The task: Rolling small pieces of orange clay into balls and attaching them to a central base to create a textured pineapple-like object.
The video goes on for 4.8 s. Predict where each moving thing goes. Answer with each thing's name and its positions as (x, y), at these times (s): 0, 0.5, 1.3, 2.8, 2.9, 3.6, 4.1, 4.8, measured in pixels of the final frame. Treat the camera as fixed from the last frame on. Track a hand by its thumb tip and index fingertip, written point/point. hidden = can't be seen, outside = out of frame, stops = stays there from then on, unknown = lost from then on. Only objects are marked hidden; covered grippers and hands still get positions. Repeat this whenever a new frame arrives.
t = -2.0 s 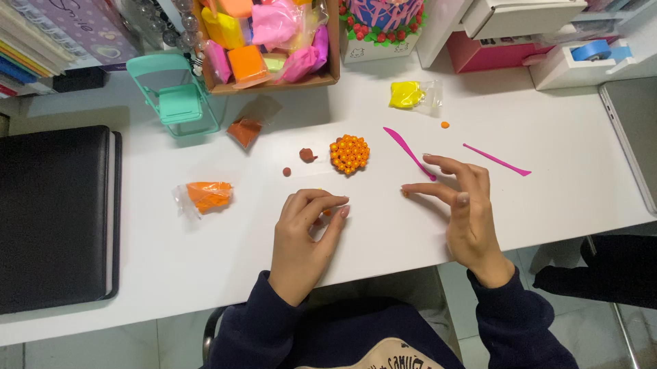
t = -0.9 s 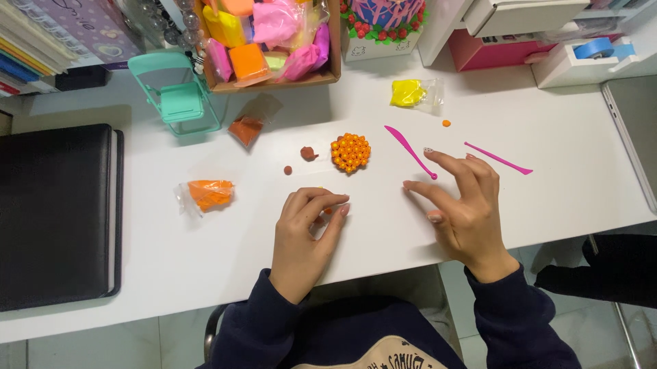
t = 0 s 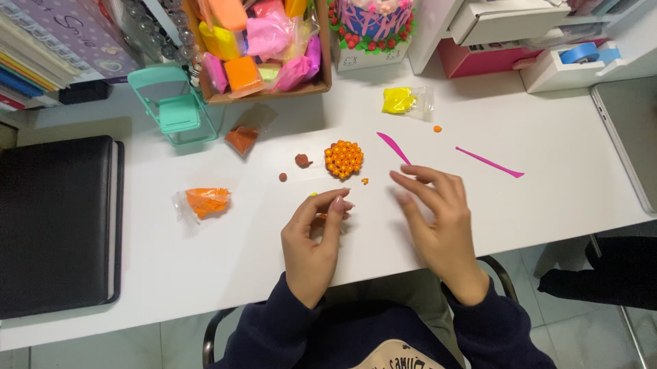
small orange clay scrap: (322, 216) (322, 216) hidden (353, 222) (353, 221) (348, 221) hidden hidden
left hand: (339, 202)/(346, 193) (299, 221)/(301, 207) (342, 236)/(354, 226) (343, 221)/(340, 210) (342, 221)/(339, 208) (343, 219)/(338, 205) (345, 221)/(339, 205) (338, 219)/(336, 211)
right hand: (400, 194)/(391, 175) (364, 214)/(361, 197) (344, 237)/(348, 232) (396, 207)/(389, 200) (369, 223)/(366, 214) (359, 209)/(346, 211) (351, 219)/(351, 214) (378, 229)/(364, 207)

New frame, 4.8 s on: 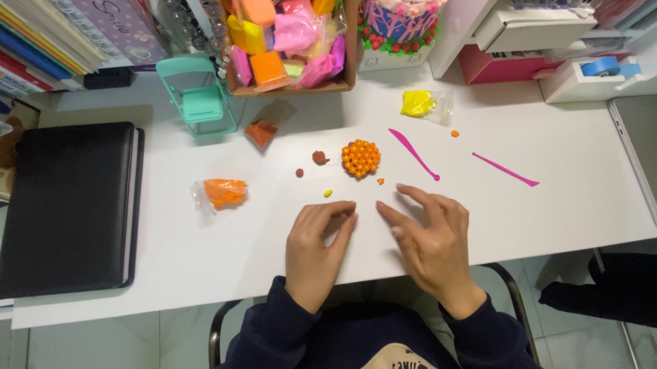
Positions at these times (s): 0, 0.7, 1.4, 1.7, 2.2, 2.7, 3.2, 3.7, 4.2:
left hand: (354, 217)/(353, 209) (346, 215)/(348, 205) (344, 214)/(348, 206) (344, 215)/(348, 206) (345, 214)/(348, 205) (345, 215)/(349, 206) (346, 214)/(349, 207) (347, 214)/(350, 208) (363, 208)/(375, 196)
right hand: (395, 229)/(381, 207) (453, 212)/(425, 185) (453, 217)/(407, 191) (430, 201)/(388, 179) (413, 212)/(381, 182) (399, 219)/(383, 176) (388, 192)/(385, 175) (382, 190)/(382, 186) (394, 204)/(393, 195)

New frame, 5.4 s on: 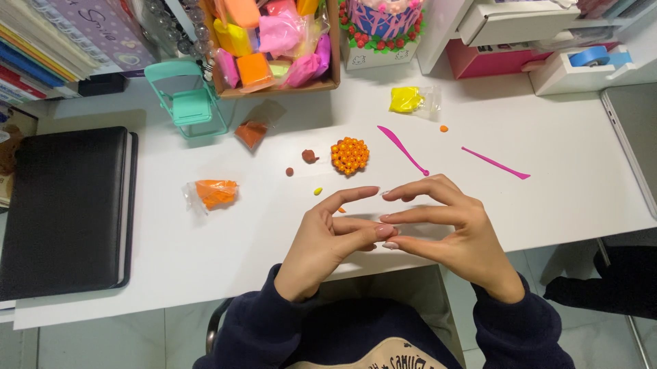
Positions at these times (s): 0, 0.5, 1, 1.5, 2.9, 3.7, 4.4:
left hand: (387, 228)/(381, 190) (386, 230)/(371, 182) (377, 222)/(369, 188) (381, 232)/(373, 190) (379, 229)/(371, 185) stops
right hand: (386, 243)/(383, 220) (386, 238)/(382, 227) (380, 228)/(383, 218) (382, 245)/(379, 230) (381, 241)/(383, 231) (378, 230)/(382, 227) (380, 236)/(379, 224)

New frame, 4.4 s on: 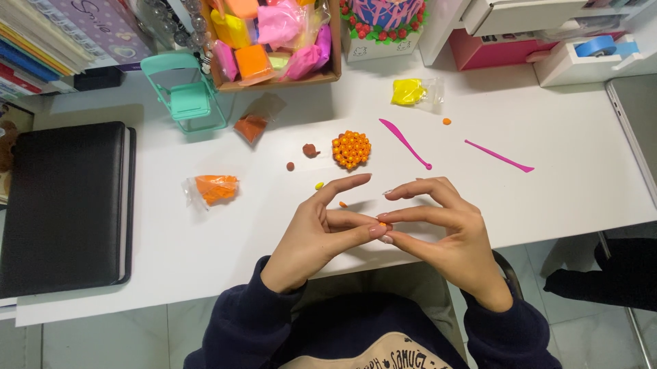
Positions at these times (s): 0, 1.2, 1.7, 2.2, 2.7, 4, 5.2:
small orange clay ball: (383, 225) (388, 235) (389, 234) (390, 232) hidden hidden (362, 192)
left hand: (382, 227)/(373, 177) (379, 226)/(374, 175) (387, 230)/(376, 178) (383, 227)/(368, 172) (382, 225)/(371, 177) (384, 226)/(372, 178) (369, 207)/(365, 182)
right hand: (382, 232)/(381, 220) (383, 244)/(382, 230) (381, 242)/(384, 229) (383, 236)/(384, 227) (382, 238)/(384, 224) (380, 235)/(384, 215) (419, 136)/(408, 117)

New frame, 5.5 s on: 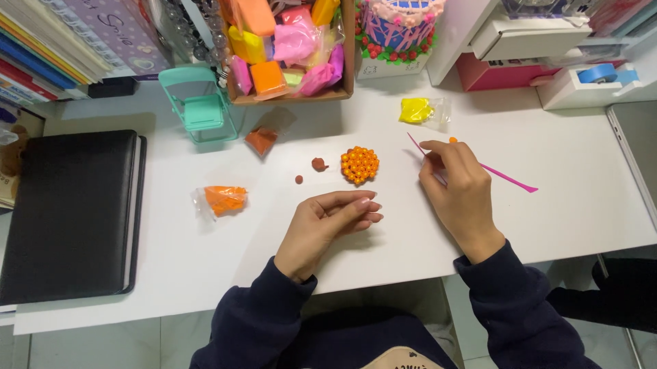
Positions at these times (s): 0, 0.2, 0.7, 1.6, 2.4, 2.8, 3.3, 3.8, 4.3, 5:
small orange clay ball: (360, 212) (354, 215) (350, 197) (377, 215) hidden hidden (382, 195) (370, 184) (373, 184) (370, 176)
pink sculpting knife with ball end: (426, 155) (429, 156) (428, 156) (436, 173) (436, 171) (432, 178) (458, 161) (445, 178) (440, 187) (416, 194)
left hand: (370, 203)/(374, 195) (356, 194)/(368, 194) (325, 188)/(367, 170) (346, 198)/(384, 190) (363, 202)/(384, 193) (369, 202)/(385, 198) (375, 193)/(390, 194) (363, 181)/(380, 182) (367, 182)/(382, 182) (365, 175)/(377, 173)
right hand: (433, 161)/(425, 147) (433, 159)/(425, 146) (435, 160)/(425, 149) (397, 206)/(389, 192) (390, 201)/(391, 190) (389, 199)/(388, 191) (432, 183)/(420, 153) (434, 174)/(418, 155) (441, 177)/(412, 178) (411, 188)/(398, 164)

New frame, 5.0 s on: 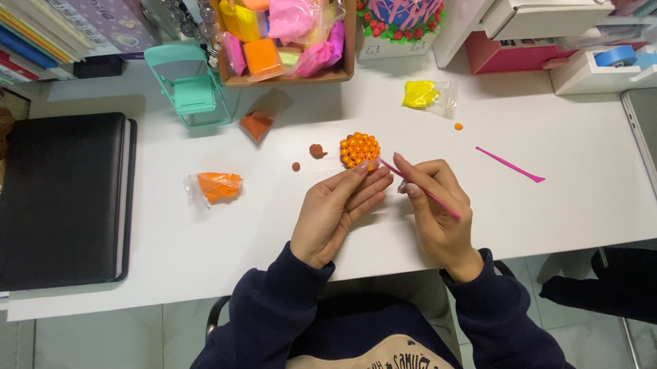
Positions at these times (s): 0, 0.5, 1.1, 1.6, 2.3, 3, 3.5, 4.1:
small orange clay ball: (372, 167) (371, 167) (372, 170) (373, 176) (376, 180) (376, 180) (376, 181) (381, 171)
pink sculpting knife with ball end: (420, 188) (417, 198) (416, 198) (446, 189) (430, 193) stops
left hand: (366, 166)/(378, 164) (365, 167)/(378, 167) (366, 166)/(378, 167) (369, 172)/(380, 175) (375, 176)/(384, 177) (375, 175)/(385, 176) (377, 176)/(386, 177) (370, 170)/(384, 175)
right hand: (414, 182)/(401, 156) (396, 184)/(389, 178) (395, 183)/(388, 179) (430, 178)/(418, 172) (412, 183)/(402, 183) stops

